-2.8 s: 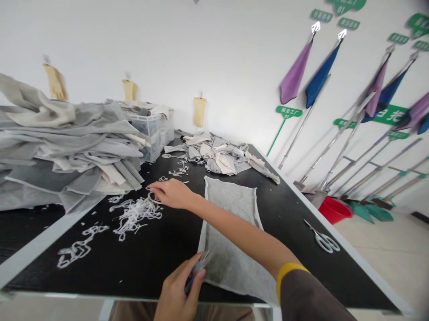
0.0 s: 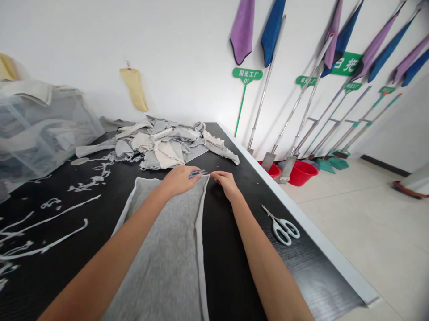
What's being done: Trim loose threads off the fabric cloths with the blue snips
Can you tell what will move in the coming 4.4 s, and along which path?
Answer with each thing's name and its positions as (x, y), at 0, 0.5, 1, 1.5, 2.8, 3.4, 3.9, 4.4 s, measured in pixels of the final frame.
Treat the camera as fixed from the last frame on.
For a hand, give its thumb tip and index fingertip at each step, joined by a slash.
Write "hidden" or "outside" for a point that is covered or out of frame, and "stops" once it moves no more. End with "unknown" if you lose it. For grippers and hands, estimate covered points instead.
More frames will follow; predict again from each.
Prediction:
blue thread snips: (196, 174) (202, 176) (204, 177) (206, 176) (189, 168) outside outside outside
left hand: (201, 176)/(201, 172) (206, 178)/(205, 173) (207, 179)/(207, 174) (207, 179)/(207, 177) (193, 169)/(195, 166) (64, 314)/(100, 265) outside outside
right hand: (212, 174)/(211, 175) (211, 173)/(211, 175) (212, 174)/(211, 175) (211, 174)/(211, 176) (217, 168)/(217, 170) (196, 145)/(198, 149) outside outside

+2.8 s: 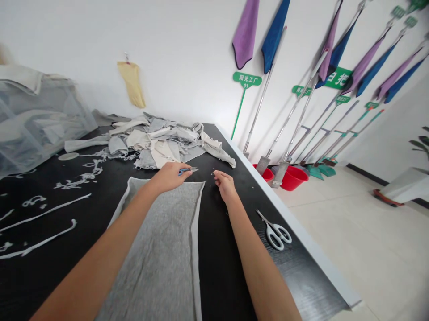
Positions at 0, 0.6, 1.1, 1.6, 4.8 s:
blue thread snips: (187, 170) outside outside outside hidden
left hand: (191, 171)/(193, 168) outside/(92, 273) outside outside unknown
right hand: (215, 171)/(214, 173) (198, 149)/(199, 153) outside outside (205, 182)/(204, 182)

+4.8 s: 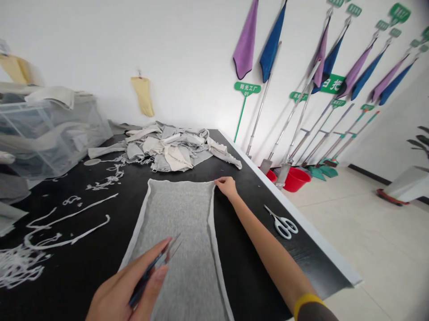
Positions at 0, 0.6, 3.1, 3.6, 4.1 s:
blue thread snips: hidden (186, 210) hidden hidden outside
right hand: (215, 181)/(214, 182) (219, 178)/(217, 181) outside outside outside

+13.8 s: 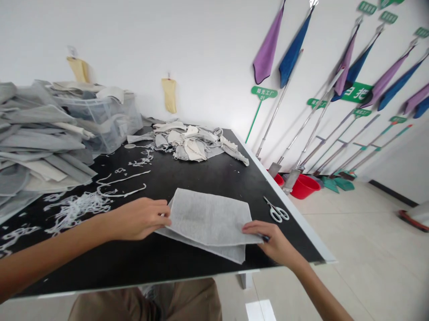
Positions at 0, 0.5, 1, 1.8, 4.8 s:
blue thread snips: (264, 238) (267, 259) (245, 223) (247, 226) hidden
light gray cloth: (209, 221) (206, 232) (203, 230) (215, 240) hidden
left hand: (162, 222)/(167, 228) (149, 219)/(174, 211) (180, 208)/(179, 192) (207, 212)/(202, 198) (192, 138)/(188, 138)
right hand: (256, 238)/(242, 234) (253, 252)/(247, 244) (233, 231)/(242, 213) (232, 228)/(239, 219) unknown

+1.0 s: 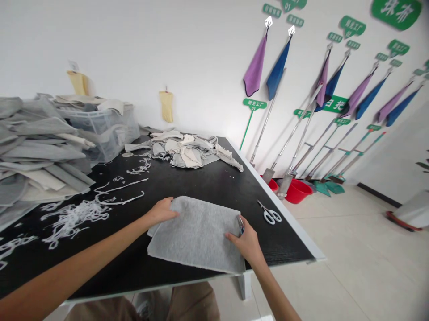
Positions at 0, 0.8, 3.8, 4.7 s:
light gray cloth: (200, 234) (212, 242) hidden hidden
cream cloth: (191, 156) (191, 156) (192, 155) (189, 119)
left hand: (177, 214)/(176, 198) (203, 215)/(198, 203) (188, 147)/(184, 147) (200, 100)/(198, 103)

